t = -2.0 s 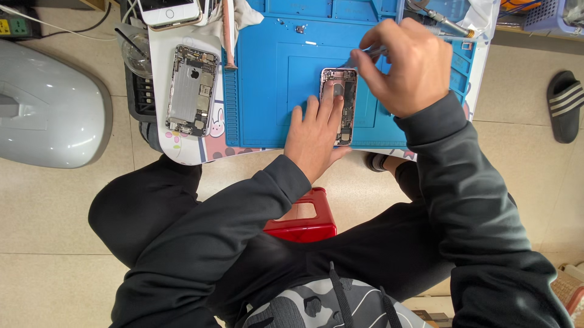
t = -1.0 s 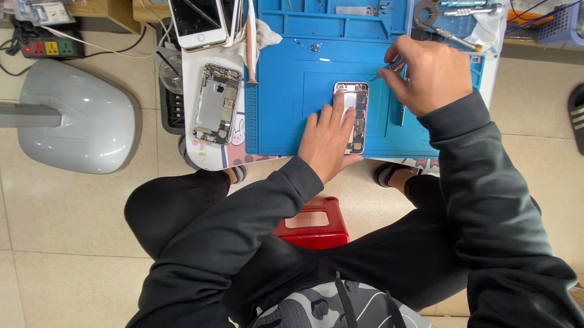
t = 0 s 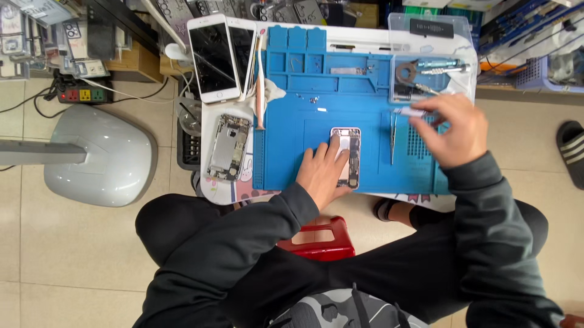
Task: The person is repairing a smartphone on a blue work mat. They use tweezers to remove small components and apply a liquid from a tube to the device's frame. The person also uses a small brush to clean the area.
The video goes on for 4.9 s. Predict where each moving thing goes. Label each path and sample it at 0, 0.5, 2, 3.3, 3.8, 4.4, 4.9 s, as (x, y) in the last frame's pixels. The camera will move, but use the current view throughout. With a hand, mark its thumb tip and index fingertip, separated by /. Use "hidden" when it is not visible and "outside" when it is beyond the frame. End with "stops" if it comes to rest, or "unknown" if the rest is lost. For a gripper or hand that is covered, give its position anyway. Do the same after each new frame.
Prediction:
silver precision screwdriver: (412, 112) (452, 89) (436, 85) stops
curved metal tweezers: (392, 138) (392, 138) (394, 143) (324, 109) (322, 112) (370, 134) (367, 152)
left hand: (351, 189)/(344, 150) (352, 190)/(346, 151) (333, 150)/(328, 138) (344, 160)/(328, 143) (343, 160)/(327, 149) (341, 168)/(330, 138) (343, 167)/(336, 144)
right hand: (410, 116)/(413, 107) (449, 93)/(452, 85) (398, 129)/(404, 135) (321, 104)/(320, 103) (316, 105)/(316, 105) (371, 128)/(370, 126) (359, 144)/(358, 144)

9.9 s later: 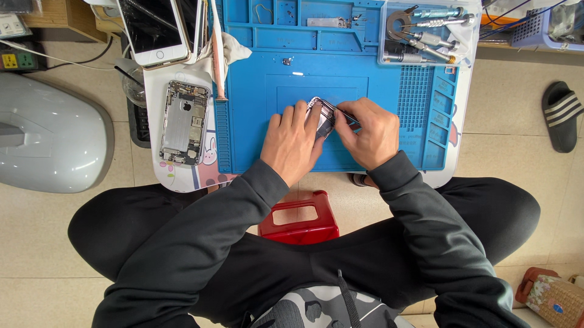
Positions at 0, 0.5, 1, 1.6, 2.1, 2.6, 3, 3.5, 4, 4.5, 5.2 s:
curved metal tweezers: (346, 115) (345, 115) (344, 115) (344, 115) (343, 116) (343, 116) (343, 115) (343, 115) (342, 115) (343, 115) (364, 85)
right hand: (336, 110)/(339, 110) (336, 111)/(338, 109) (335, 111)/(337, 109) (333, 111)/(336, 108) (334, 110)/(335, 109) (333, 111)/(336, 109) (333, 110)/(336, 109) (333, 111)/(335, 109) (332, 110)/(335, 109) (332, 111)/(335, 110) (373, 93)/(360, 91)

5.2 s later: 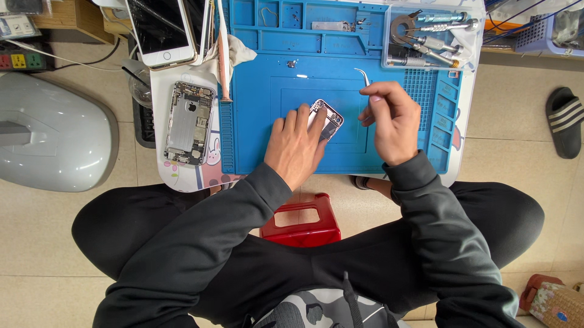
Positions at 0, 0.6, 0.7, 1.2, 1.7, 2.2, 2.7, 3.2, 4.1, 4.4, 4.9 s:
open rose-gold phone housing: (320, 125) (322, 126) (314, 137) stops
curved metal tweezers: (368, 88) (381, 90) (388, 86) (389, 97) (384, 100) (391, 112) (371, 152) (370, 157) (373, 142) (370, 143) (369, 138)
left hand: (325, 141)/(323, 109) (331, 146)/(327, 100) (331, 129)/(319, 76) (273, 59)/(270, 60) (269, 56)/(269, 59) (302, 89)/(311, 101) (315, 117)/(327, 118) (323, 117)/(332, 115) (321, 117)/(330, 114) (325, 121)/(328, 117) (326, 122)/(328, 117)
right hand: (377, 96)/(363, 94) (374, 90)/(375, 82) (374, 91)/(379, 85) (381, 94)/(383, 90) (379, 98)/(380, 94) (371, 106)/(369, 105) (346, 133)/(344, 136) (348, 133)/(344, 136) (347, 125)/(344, 126) (342, 127)/(342, 128) (344, 125)/(340, 129)

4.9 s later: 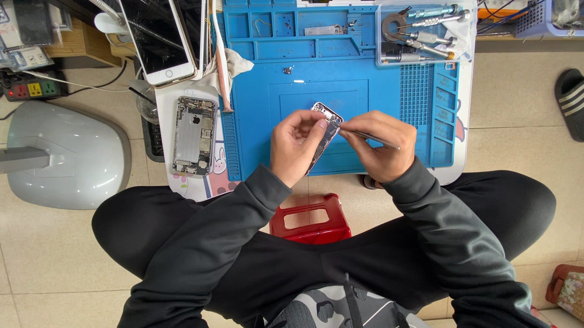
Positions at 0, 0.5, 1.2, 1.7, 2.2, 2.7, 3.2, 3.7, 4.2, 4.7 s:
curved metal tweezers: (368, 136) (361, 112) (356, 110) (354, 110) (352, 110) (354, 110) (354, 110) (353, 111) stops
left hand: (325, 123)/(327, 119) (332, 149)/(315, 118) (327, 148)/(319, 111) stops
right hand: (342, 125)/(338, 129) (342, 107)/(340, 106) (338, 104)/(334, 105) (335, 105)/(332, 105) stops

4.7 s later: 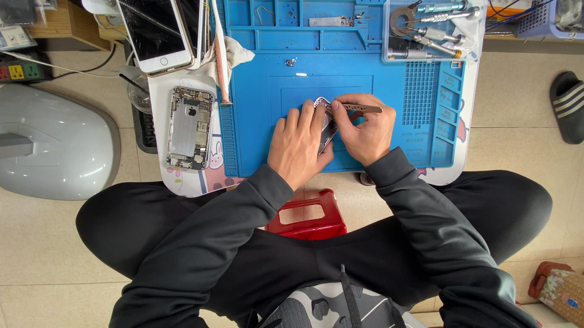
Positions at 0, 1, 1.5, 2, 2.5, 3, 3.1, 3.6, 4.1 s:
curved metal tweezers: (354, 107) (354, 107) (366, 99) (362, 105) (358, 113) stops
left hand: (327, 147)/(322, 104) (327, 146)/(323, 104) (329, 146)/(323, 106) (320, 145)/(322, 113) (317, 142)/(325, 109) stops
right hand: (337, 99)/(336, 100) (337, 100)/(334, 100) (348, 92)/(348, 92) (345, 99)/(344, 96) (342, 107)/(340, 104) stops

